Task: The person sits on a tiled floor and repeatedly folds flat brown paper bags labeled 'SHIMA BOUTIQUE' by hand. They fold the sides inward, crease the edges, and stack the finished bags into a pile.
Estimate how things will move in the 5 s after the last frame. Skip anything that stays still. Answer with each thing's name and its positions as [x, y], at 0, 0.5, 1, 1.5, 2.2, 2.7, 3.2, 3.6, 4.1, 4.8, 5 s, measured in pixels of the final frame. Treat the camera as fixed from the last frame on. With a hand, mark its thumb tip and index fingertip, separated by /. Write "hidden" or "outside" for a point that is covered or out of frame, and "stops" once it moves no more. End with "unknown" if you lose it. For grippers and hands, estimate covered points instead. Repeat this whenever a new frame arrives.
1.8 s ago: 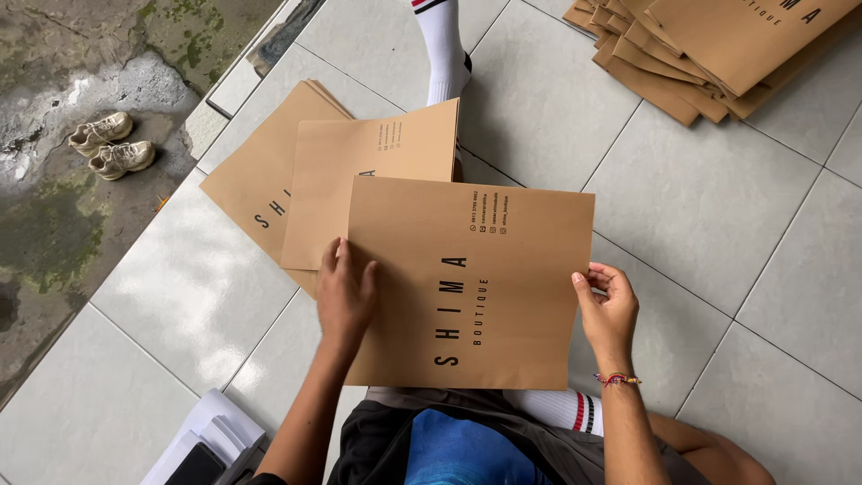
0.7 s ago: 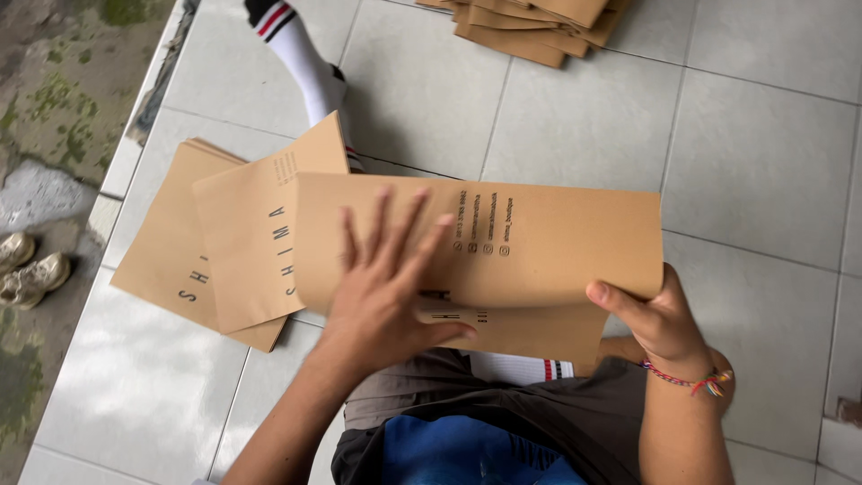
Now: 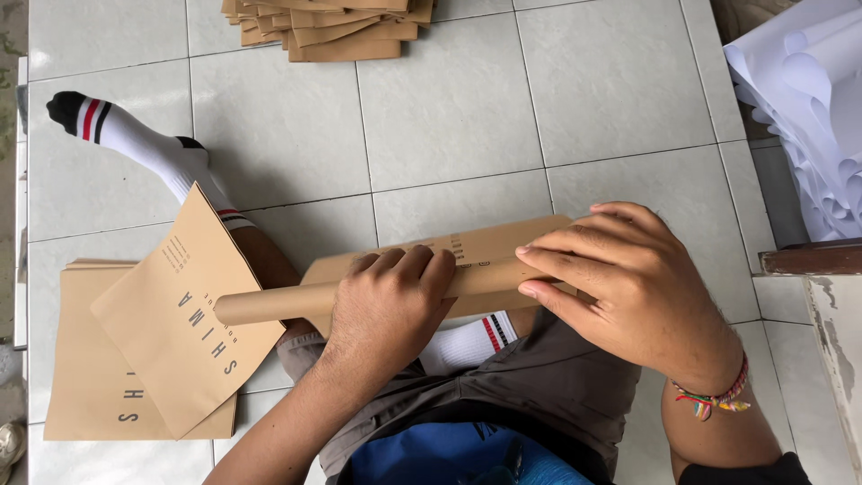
brown SHIMA paper bag: [418, 283] [424, 303] [411, 285] [414, 154] [431, 194] [415, 182] [417, 182] [460, 174] [457, 178] [440, 202] [450, 198]
left hand: [432, 273]/[427, 283] [502, 303]/[461, 273] [501, 271]/[495, 276] [495, 227]/[492, 215] [399, 249]/[364, 229] [412, 232]/[341, 203] [413, 233]/[343, 204] [422, 303]/[421, 260] [403, 239]/[394, 185] [431, 250]/[396, 245] [427, 251]/[401, 239]
right hand: [524, 277]/[525, 261] [526, 267]/[527, 272] [519, 268]/[518, 270] [496, 240]/[482, 217] [400, 258]/[380, 223] [496, 172]/[500, 145] [462, 310]/[452, 256] [430, 243]/[428, 214] [431, 247]/[432, 216] [507, 238]/[516, 209] [461, 227]/[462, 195]

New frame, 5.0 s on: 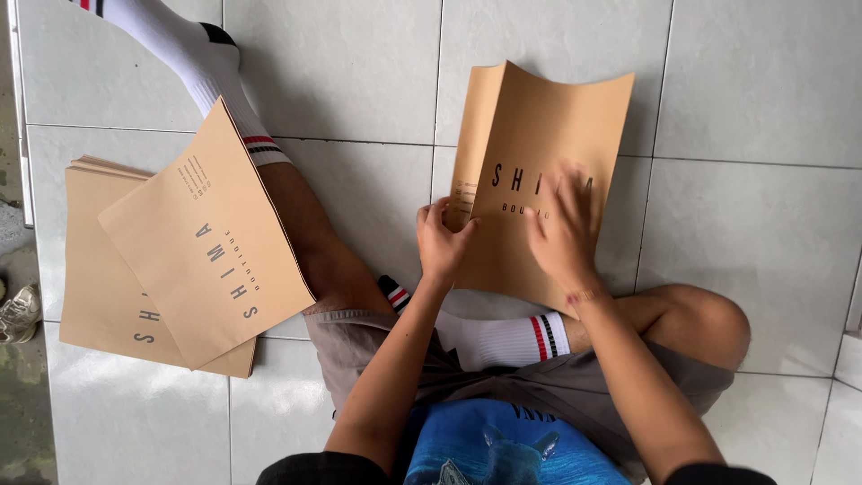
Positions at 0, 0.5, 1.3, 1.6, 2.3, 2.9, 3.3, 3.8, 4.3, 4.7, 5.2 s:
brown SHIMA paper bag: [536, 186] [539, 181] [534, 186] [512, 176] [497, 171] [483, 185] outside outside stops
brown SHIMA paper bag: [207, 240] [207, 240] [207, 240] [207, 240] [207, 240] [207, 240] [211, 247] [346, 306] [390, 276] [384, 278] [398, 282]
left hand: [479, 224]/[452, 202] [464, 226]/[459, 212] [461, 229]/[467, 212] [472, 222]/[455, 195] [514, 282]/[506, 217] [483, 245]/[476, 214] [308, 304]/[289, 276] [407, 423]/[381, 372] [257, 333]/[245, 328] [251, 340]/[243, 333] [247, 331]/[252, 345]
right hand: [529, 210]/[543, 174] [474, 174]/[475, 140] [492, 277]/[492, 234] [554, 223]/[562, 184] [515, 224]/[544, 157] [521, 270]/[538, 235] [548, 66]/[563, 32] [417, 242]/[427, 168] [479, 228]/[492, 196] [471, 228]/[486, 221] [489, 210]/[490, 214]

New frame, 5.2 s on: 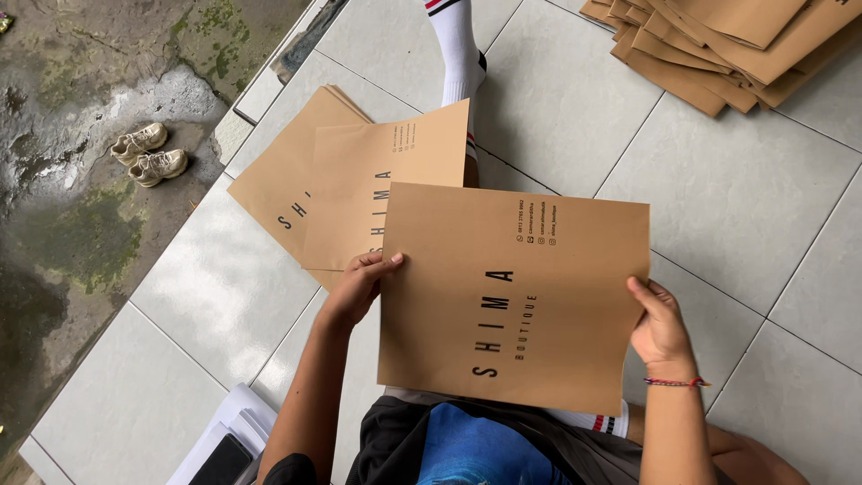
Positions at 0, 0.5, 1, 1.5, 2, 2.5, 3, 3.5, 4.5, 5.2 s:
brown SHIMA paper bag: [512, 296] [680, 313] [688, 352] [655, 329] [663, 339] [644, 331] [722, 240] [619, 264] [614, 243] [660, 290]
left hand: [404, 256]/[398, 269] [605, 299]/[588, 210] [664, 353]/[682, 314] [684, 346]/[676, 346] [815, 409]/[805, 405] [777, 392]/[761, 389] [690, 274]/[685, 299] [533, 240]/[538, 221] [594, 268]/[554, 195] [593, 219]/[608, 185]
right hand: [631, 277]/[630, 280] [822, 386]/[809, 339] outside [858, 434]/[855, 434] [840, 419]/[846, 421] [824, 413]/[814, 424] [713, 316]/[714, 282] [562, 269]/[571, 242] [570, 364]/[611, 315] [595, 294]/[613, 266]

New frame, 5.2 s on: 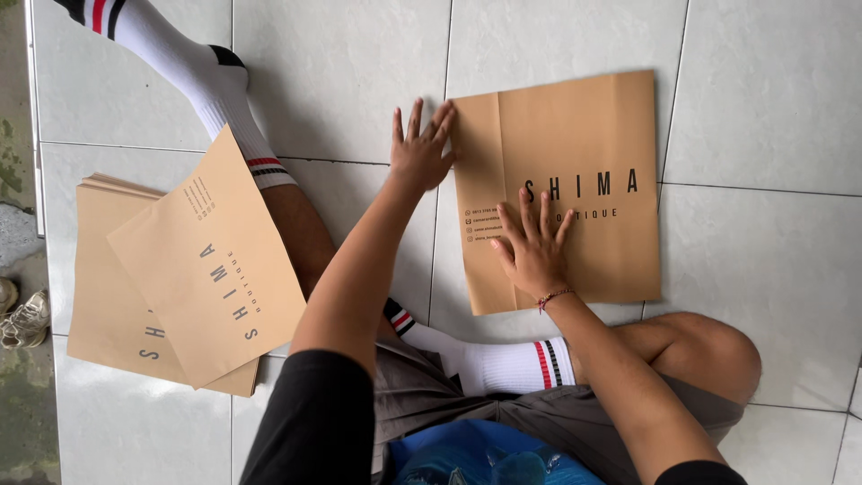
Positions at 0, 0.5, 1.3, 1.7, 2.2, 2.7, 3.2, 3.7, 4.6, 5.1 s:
brown SHIMA paper bag: [558, 193] [556, 193] [540, 198] [540, 195] [535, 206] [518, 192] [485, 190] [482, 185] outside outside
brown SHIMA paper bag: [206, 261] [206, 261] [206, 261] [206, 261] [206, 261] [206, 261] [206, 261] [206, 261] [221, 280] [397, 309]
left hand: [459, 157]/[455, 110] [470, 312]/[483, 255] [474, 245]/[455, 226] [459, 242]/[454, 228] [454, 243]/[455, 233] [466, 249]/[467, 223] [518, 298]/[502, 230] [510, 270]/[495, 224] [296, 326]/[303, 325] [272, 351]/[254, 349]
right hand: [494, 241]/[496, 205] [492, 241]/[501, 200] [477, 204]/[477, 169] [466, 192]/[465, 158] [466, 213]/[468, 158] [573, 238]/[577, 198] [548, 139]/[557, 106] [495, 302]/[515, 251] [473, 167]/[480, 121] [464, 275]/[465, 214]

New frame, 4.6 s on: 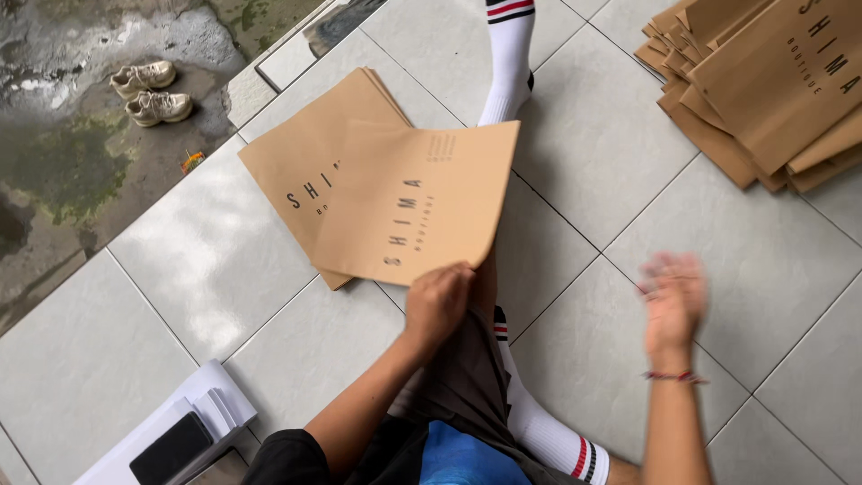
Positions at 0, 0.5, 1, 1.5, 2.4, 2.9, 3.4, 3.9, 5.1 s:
brown SHIMA paper bag: [415, 202] [498, 326] [481, 315] [476, 316] [595, 399] [630, 397] [624, 426] [681, 372] [613, 292]
left hand: [470, 273]/[467, 277] [412, 276]/[386, 265] [386, 269]/[383, 247] [394, 261]/[389, 269] [626, 401]/[640, 392] [697, 441]/[686, 461] outside outside/[789, 462] [596, 309]/[565, 230]
right hand: [662, 276]/[685, 252] [599, 339]/[626, 301] [591, 333]/[597, 322] [587, 326]/[584, 325] outside outside outside outside [662, 352]/[691, 333]

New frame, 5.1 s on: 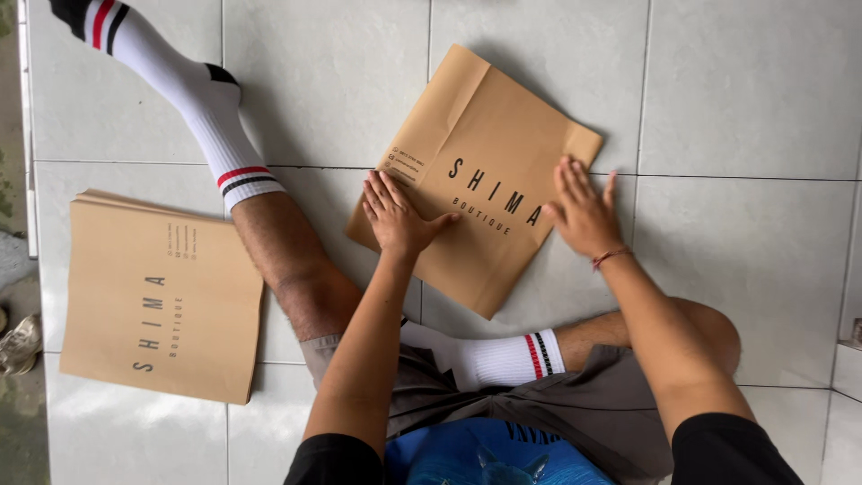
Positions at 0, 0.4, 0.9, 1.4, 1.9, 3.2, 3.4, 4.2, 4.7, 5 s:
brown SHIMA paper bag: [474, 182] [472, 178] [541, 181] [538, 180] [521, 187] [518, 190] [519, 195] [481, 187] [471, 187] [471, 184]
left hand: [461, 221]/[381, 175] [454, 217]/[378, 167] [493, 327]/[487, 272] [438, 179]/[438, 133] [483, 277]/[459, 257] [449, 236]/[442, 219] [440, 240]/[445, 221] [462, 227]/[433, 202] [500, 290]/[488, 221] [500, 271]/[484, 216]
right hand: [543, 205]/[554, 166] [524, 255]/[569, 186] [485, 225]/[490, 193] [482, 229]/[493, 195] [544, 205]/[588, 171] [452, 160]/[450, 129] [456, 122]/[454, 90] [517, 251]/[531, 208] [525, 143]/[535, 106] [482, 303]/[492, 241]

